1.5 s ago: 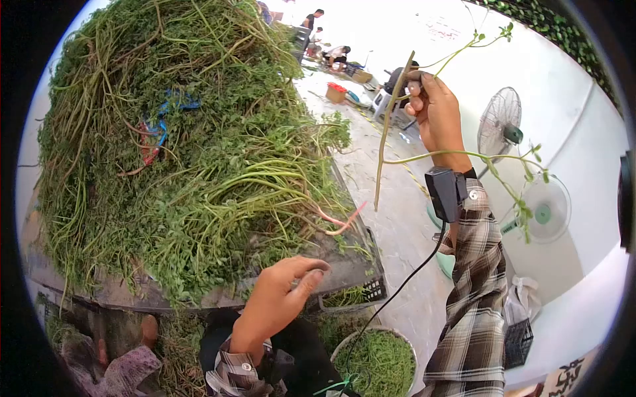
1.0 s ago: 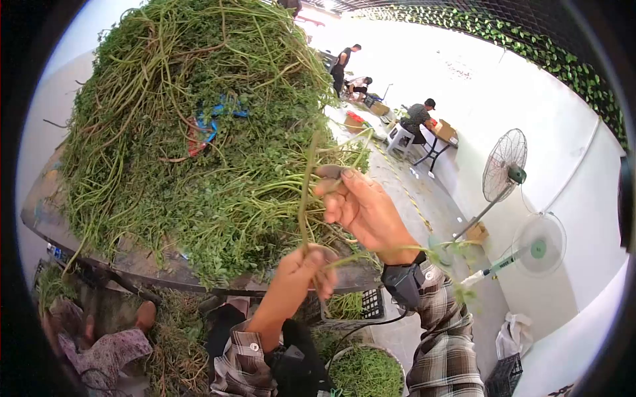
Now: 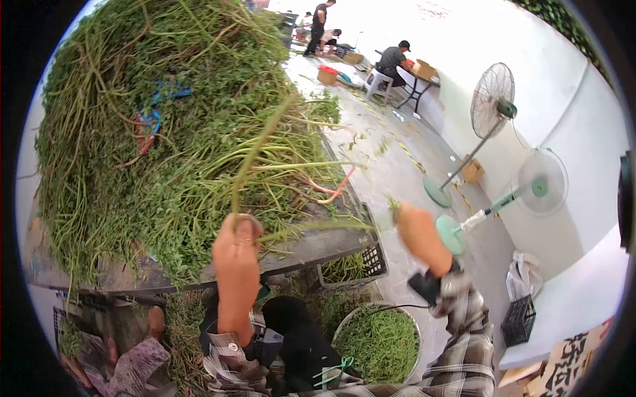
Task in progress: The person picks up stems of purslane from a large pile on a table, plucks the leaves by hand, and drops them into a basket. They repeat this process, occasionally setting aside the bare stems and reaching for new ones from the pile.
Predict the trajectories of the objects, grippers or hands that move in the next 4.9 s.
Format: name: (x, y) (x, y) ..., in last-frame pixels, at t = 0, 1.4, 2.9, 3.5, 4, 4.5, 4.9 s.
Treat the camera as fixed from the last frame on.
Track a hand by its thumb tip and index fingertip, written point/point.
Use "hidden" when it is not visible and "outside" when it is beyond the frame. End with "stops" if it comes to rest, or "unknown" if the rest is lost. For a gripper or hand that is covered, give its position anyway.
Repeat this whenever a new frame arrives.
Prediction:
thick branched purslane stem: (240, 182) (263, 187) (280, 193) (283, 199) (283, 198) (292, 199) (293, 196)
small handful of purslane sprigs: (395, 208) (437, 168) (405, 185) (427, 227) (466, 230) hidden hidden
left hand: (244, 217)/(256, 230) (262, 225)/(269, 239) (287, 227)/(299, 242) (286, 227)/(295, 244) (288, 228)/(295, 243) (300, 228)/(308, 244) (302, 228)/(308, 243)
right hand: (393, 214)/(396, 218) (447, 157)/(433, 162) (402, 154)/(380, 161) (427, 207)/(407, 226) (468, 214)/(462, 219) (416, 319)/(421, 309) (340, 270)/(340, 238)

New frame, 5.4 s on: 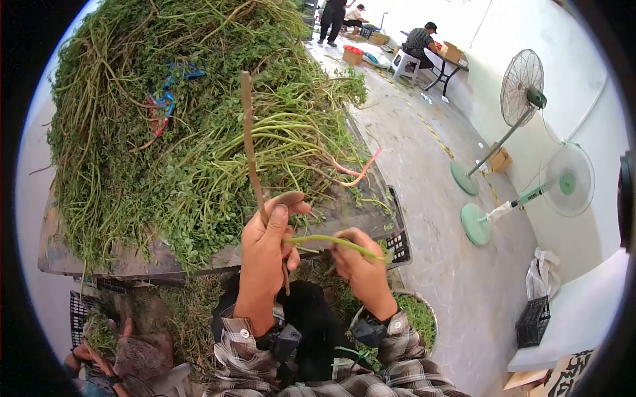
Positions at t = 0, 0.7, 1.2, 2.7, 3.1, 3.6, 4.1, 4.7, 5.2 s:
thick branched purslane stem: (252, 171) (244, 171) (410, 267) hidden hidden hidden hidden hidden hidden
bunch of long leafy purslane stems: (278, 124) (278, 124) (278, 124) (260, 133) (244, 117) (254, 141) (263, 137) (274, 120) (274, 94)
left hand: (280, 204)/(298, 198) (271, 203)/(286, 231) (378, 280)/(368, 272) (228, 204)/(224, 184) (257, 201)/(262, 185) (283, 187)/(269, 159) (309, 176)/(298, 150) (307, 175)/(301, 160) (297, 170)/(297, 162)
right hand: (339, 246)/(330, 242) (369, 266)/(347, 259) (433, 259)/(425, 256) (282, 135)/(283, 109) (269, 116)/(280, 108) (288, 158)/(289, 146) (294, 144)/(295, 132) (301, 109)/(317, 115) (306, 75)/(318, 89)

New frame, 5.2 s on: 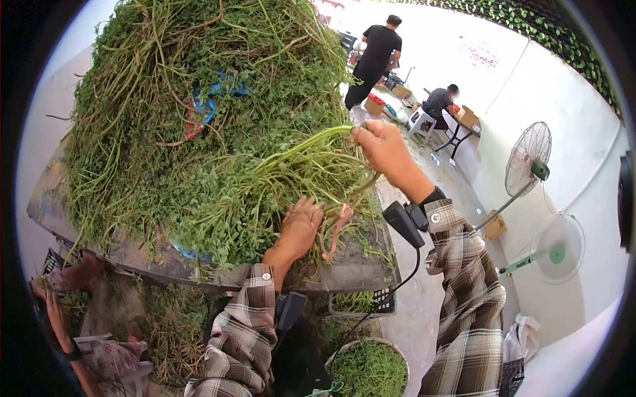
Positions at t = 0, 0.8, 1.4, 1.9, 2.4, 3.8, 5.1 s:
bunch of long leafy purslane stems: (318, 139) (318, 119) (351, 71) (313, 95) (283, 138) (223, 224) (204, 220)
left hand: (320, 213)/(320, 205) (313, 213)/(312, 201) (317, 219)/(317, 213) (338, 236)/(338, 223) (272, 197)/(303, 201) (202, 192)/(216, 195) (203, 197)/(222, 211)
right hand: (355, 132)/(360, 146) (364, 106)/(367, 121) (427, 35)/(429, 50) (366, 77)/(371, 91) (328, 155)/(326, 171) (282, 320)/(276, 296) (344, 246)/(336, 220)

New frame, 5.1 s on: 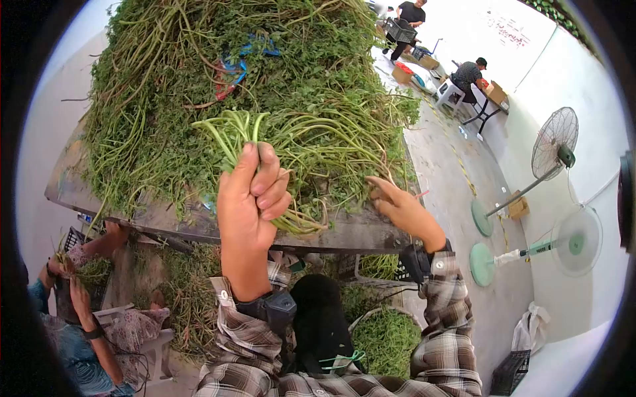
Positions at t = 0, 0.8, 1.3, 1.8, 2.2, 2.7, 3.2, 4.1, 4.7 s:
bunch of long leafy purslane stems: (248, 164) (202, 162) (191, 167) (341, 182) (367, 197) (376, 197) (366, 186) (342, 182) (346, 184)
left hand: (246, 143)/(266, 156) (184, 158)/(208, 180) (180, 166)/(207, 197) (364, 192)/(366, 217) (390, 212)/(389, 208) (390, 224)/(387, 206) (372, 210)/(365, 194) (355, 191)/(356, 197) (357, 195)/(359, 196)
right hand: (380, 205)/(373, 178) (295, 149)/(264, 138) (301, 131)/(285, 113) (367, 177)/(332, 183) (393, 226)/(394, 182) (417, 178)/(417, 170) (373, 192)/(375, 196) (438, 146)/(433, 153) (371, 170)/(374, 180)

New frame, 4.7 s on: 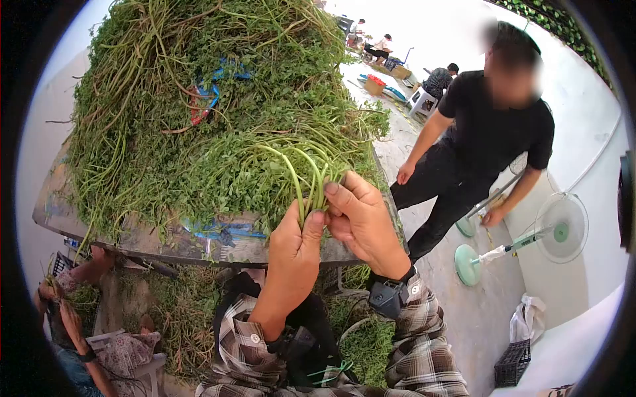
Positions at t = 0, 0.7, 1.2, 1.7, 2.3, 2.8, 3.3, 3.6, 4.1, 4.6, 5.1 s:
bunch of long leafy purslane stems: (310, 200) (305, 197) (306, 199) (295, 211) (294, 209) (322, 226) (342, 222) (341, 216) (364, 222) (387, 256) (362, 257)
bundle of leafy purslane tips: hidden hidden hidden hidden hidden hidden hidden hidden (402, 164) (437, 140) (465, 220)
left hand: (320, 210)/(324, 211) (314, 210)/(319, 212) (316, 213)/(318, 218) (320, 210)/(318, 204) (315, 209)/(322, 222) (342, 235)/(345, 232) (356, 246)/(351, 245) (345, 233)/(346, 245) (360, 241)/(354, 258) (388, 269)/(376, 283) (376, 259)/(374, 274)
right hand: (332, 186)/(336, 195) (334, 186)/(328, 196) (368, 154)/(357, 160) (331, 228)/(324, 235) (332, 218)/(318, 230) (362, 227)/(335, 214) (356, 198)/(349, 210) (354, 207)/(347, 214) (384, 179)/(377, 184) (437, 159)/(435, 168) (462, 226)/(458, 230)

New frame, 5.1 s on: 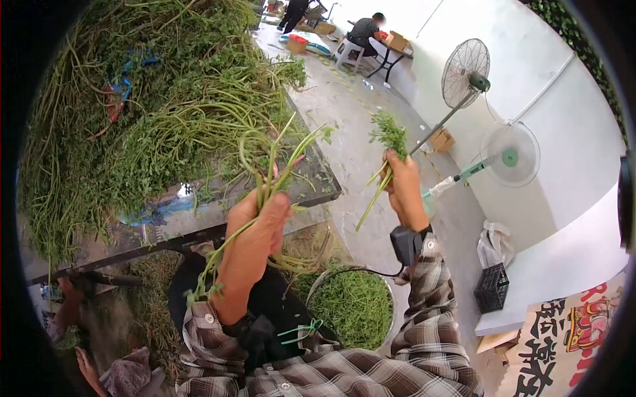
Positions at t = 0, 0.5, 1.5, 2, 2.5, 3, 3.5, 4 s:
bunch of long leafy purslane stems: (268, 194) (325, 223) (340, 268) (326, 262) (319, 259) (331, 261) (336, 268) (254, 243)
bundle of leafy purslane tips: (391, 144) (342, 196) (389, 230) hidden hidden hidden hidden hidden
left hand: (283, 192)/(288, 210) (332, 231)/(332, 228) (340, 276)/(334, 283) (327, 268)/(322, 275) (324, 268)/(317, 270) (330, 277)/(320, 276) (335, 282)/(325, 283) (249, 231)/(261, 255)
right hand: (388, 151)/(386, 156) (338, 216)/(338, 202) (378, 237)/(376, 243) (385, 282)/(389, 271) (336, 268)/(329, 271) (339, 253)/(333, 251) (344, 234)/(341, 239) (392, 273)/(395, 271)

